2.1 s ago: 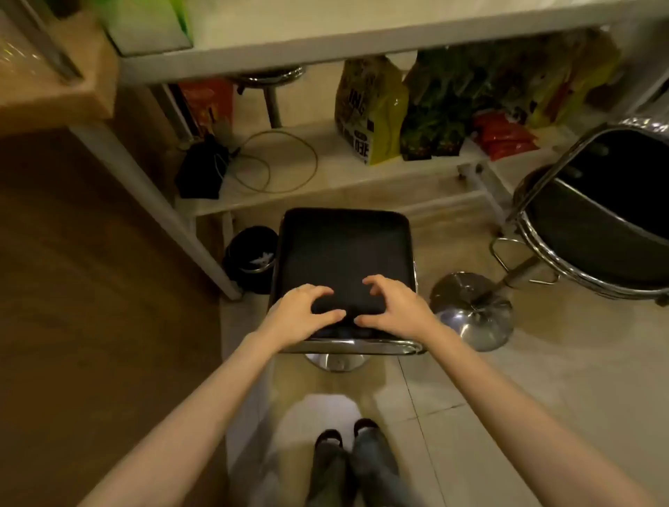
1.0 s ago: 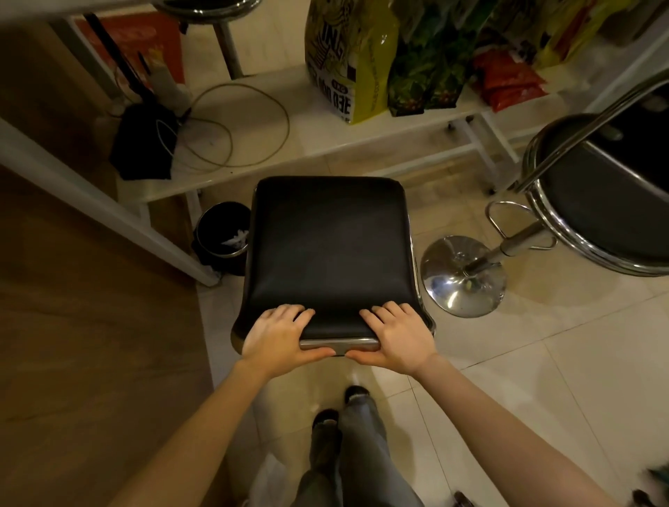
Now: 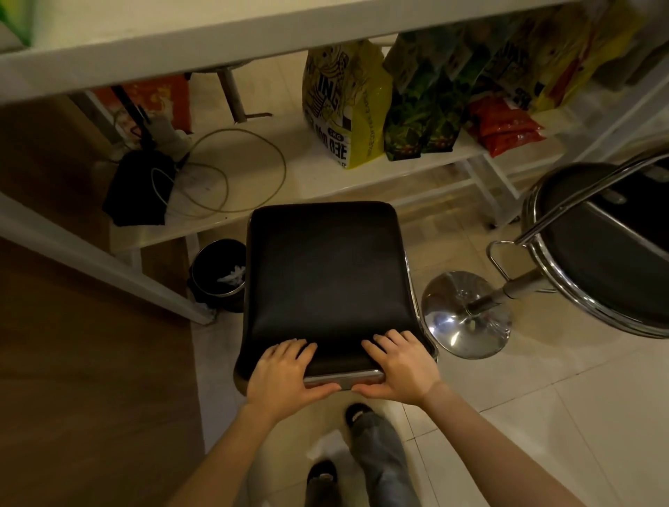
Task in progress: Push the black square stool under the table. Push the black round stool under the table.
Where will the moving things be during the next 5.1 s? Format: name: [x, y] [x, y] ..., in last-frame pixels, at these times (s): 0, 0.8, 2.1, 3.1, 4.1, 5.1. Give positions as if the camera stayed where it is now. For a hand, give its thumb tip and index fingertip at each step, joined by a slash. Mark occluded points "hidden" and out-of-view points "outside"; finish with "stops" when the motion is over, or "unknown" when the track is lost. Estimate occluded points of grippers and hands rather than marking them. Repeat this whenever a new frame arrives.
black square stool: [330, 291] [340, 278] [326, 250] stops
black round stool with chrome back: [606, 246] [606, 246] [606, 246] [573, 244] [562, 233] [522, 190]
left hand: [338, 373]/[310, 360] [383, 349]/[346, 349] outside outside outside outside
right hand: [352, 378]/[368, 345] [395, 348]/[397, 322] outside outside outside outside

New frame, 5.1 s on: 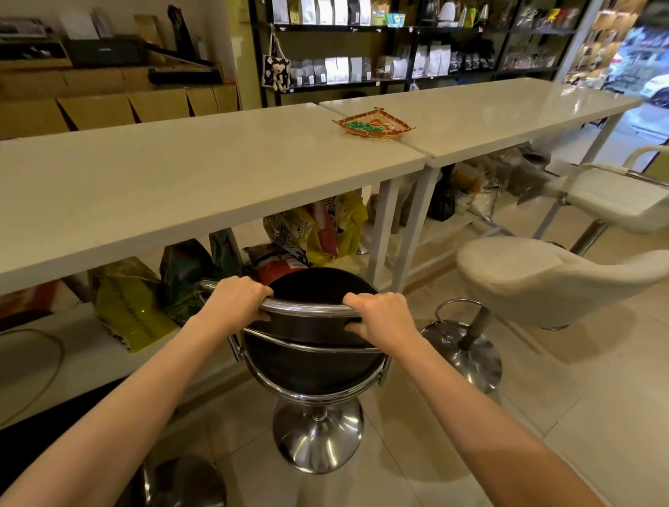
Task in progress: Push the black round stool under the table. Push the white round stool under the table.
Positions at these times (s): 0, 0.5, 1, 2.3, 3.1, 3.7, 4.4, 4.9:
black round stool with chrome back: [317, 335] [316, 334] [320, 333] [325, 317] stops
white round stool: [544, 280] [544, 280] [544, 280] [544, 280] [544, 280] [543, 270] [521, 278] [517, 277]
left hand: [272, 308]/[273, 298] [274, 306]/[274, 296] [305, 315]/[296, 307] [401, 281]/[370, 237] [658, 282]/[624, 229] outside/[633, 249] [617, 306]/[598, 274] [610, 297]/[602, 271]
right hand: [349, 326]/[353, 307] [345, 315]/[344, 295] [377, 310]/[369, 290] [403, 301]/[391, 233] [651, 291]/[667, 236] outside [644, 291]/[619, 263] [646, 283]/[628, 272]

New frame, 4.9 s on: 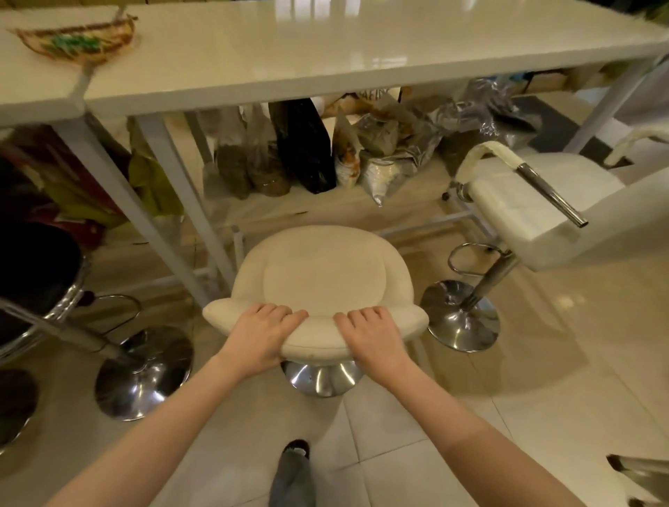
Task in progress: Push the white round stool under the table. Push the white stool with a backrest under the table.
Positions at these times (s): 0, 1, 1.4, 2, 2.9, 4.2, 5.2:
white round stool: [322, 287] [313, 244] [314, 239] [321, 237] [325, 232] [409, 223] [409, 223]
white stool with backrest and armrests: [570, 207] [570, 207] [570, 207] [570, 207] [570, 207] [570, 207] [621, 210]
left hand: [282, 361]/[298, 319] [263, 285]/[283, 249] [268, 274]/[285, 241] [307, 283]/[315, 244] [323, 283]/[323, 249] outside outside
right hand: [365, 353]/[349, 330] [334, 268]/[321, 261] [334, 271]/[322, 249] [365, 264]/[350, 241] [371, 258]/[352, 232] outside outside

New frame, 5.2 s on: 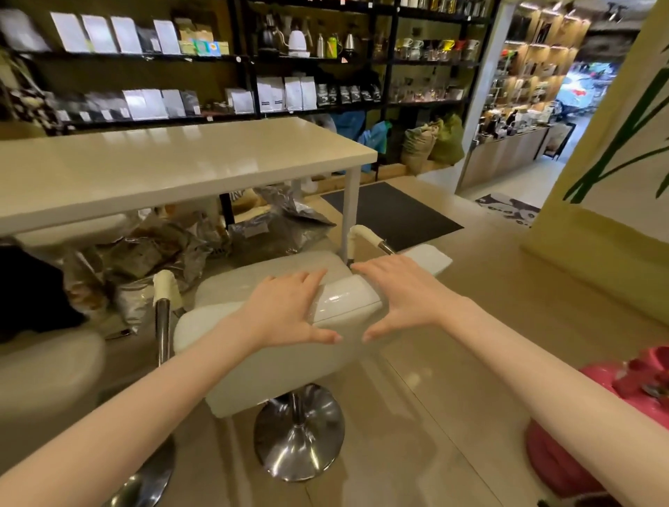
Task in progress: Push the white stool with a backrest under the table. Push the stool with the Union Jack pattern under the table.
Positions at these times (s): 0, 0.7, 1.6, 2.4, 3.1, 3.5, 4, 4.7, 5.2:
white stool with backrest and armrests: [298, 324] [300, 319] [256, 303] [249, 300] [250, 299] [233, 124] stops
left hand: [345, 336]/[327, 261] [320, 339]/[305, 278] [253, 318]/[234, 274] [238, 301]/[220, 260] [247, 296]/[230, 250] [306, 204]/[277, 170] [427, 120]/[401, 101] [411, 99]/[394, 81] [373, 92]/[361, 82]
right hand: [358, 336]/[350, 261] [373, 321]/[356, 271] [310, 295]/[299, 253] [294, 285]/[280, 241] [292, 286]/[274, 239] [316, 197]/[325, 164] [428, 143]/[439, 113] [415, 105]/[423, 83] [377, 99]/[378, 84]

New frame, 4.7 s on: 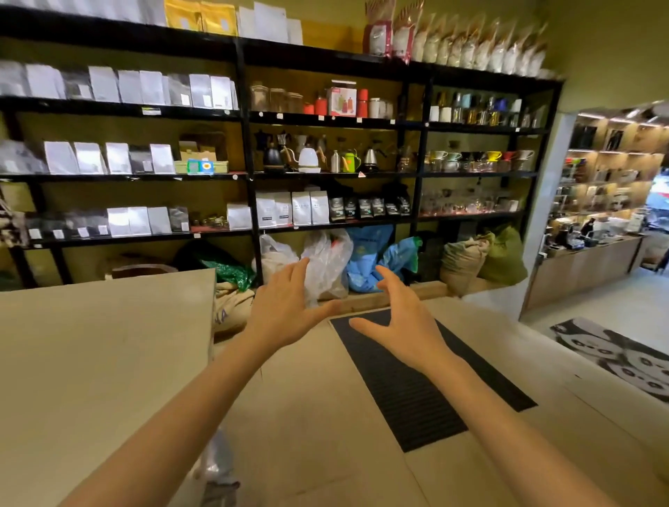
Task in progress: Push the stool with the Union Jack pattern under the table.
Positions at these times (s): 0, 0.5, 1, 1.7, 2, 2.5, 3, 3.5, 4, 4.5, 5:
Union Jack stool with wooden back: hidden [150, 292] [150, 292] [150, 292] [150, 292] [150, 292] [146, 291] [142, 292] [131, 299] [104, 323] [81, 339]
left hand: [342, 298]/[308, 251] [328, 240]/[310, 222] [272, 220]/[256, 213] [195, 224]/[180, 223] [174, 232]/[156, 234] [164, 256]/[144, 264] [158, 264]/[147, 277] [157, 267]/[156, 276] [152, 275]/[155, 274] [127, 291]/[128, 298] [112, 304]/[112, 309]
right hand: [348, 315]/[378, 258] [334, 250]/[342, 224] [281, 227]/[279, 207] [208, 225]/[198, 213] [188, 232]/[170, 223] [165, 254]/[139, 250] [156, 271]/[139, 276] [156, 272]/[144, 274] [152, 278]/[136, 281] [128, 295]/[109, 301] [110, 308]/[88, 316]

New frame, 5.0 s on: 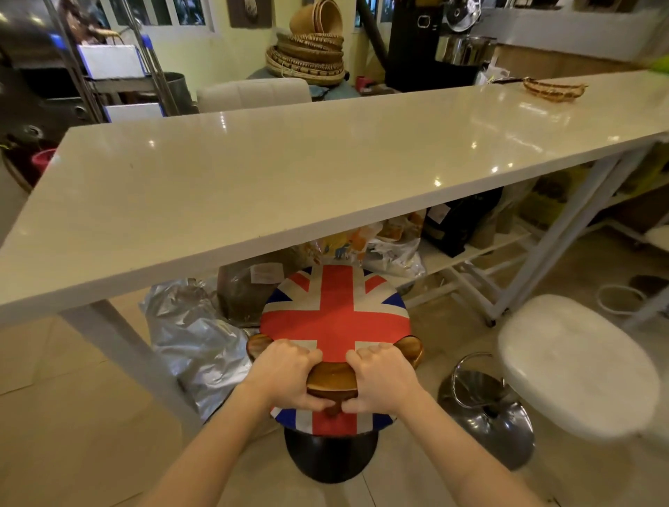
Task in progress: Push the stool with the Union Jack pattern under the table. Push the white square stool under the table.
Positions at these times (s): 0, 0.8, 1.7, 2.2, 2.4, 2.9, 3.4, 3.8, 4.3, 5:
Union Jack stool with wooden back: [334, 340] [340, 342] [341, 341] [285, 327] stops
white square tufted stool: [580, 366] [580, 366] [580, 366] [580, 366] [580, 366] [580, 366] [580, 366] [592, 372] [581, 368] [560, 356]
left hand: [335, 399]/[310, 372] [386, 395]/[351, 371] [406, 396]/[363, 337] [572, 370]/[538, 309] outside/[650, 324] outside outside outside outside outside
right hand: [337, 398]/[349, 360] [383, 393]/[379, 353] [396, 389]/[377, 327] [542, 383]/[550, 312] [650, 393]/outside outside outside outside outside outside

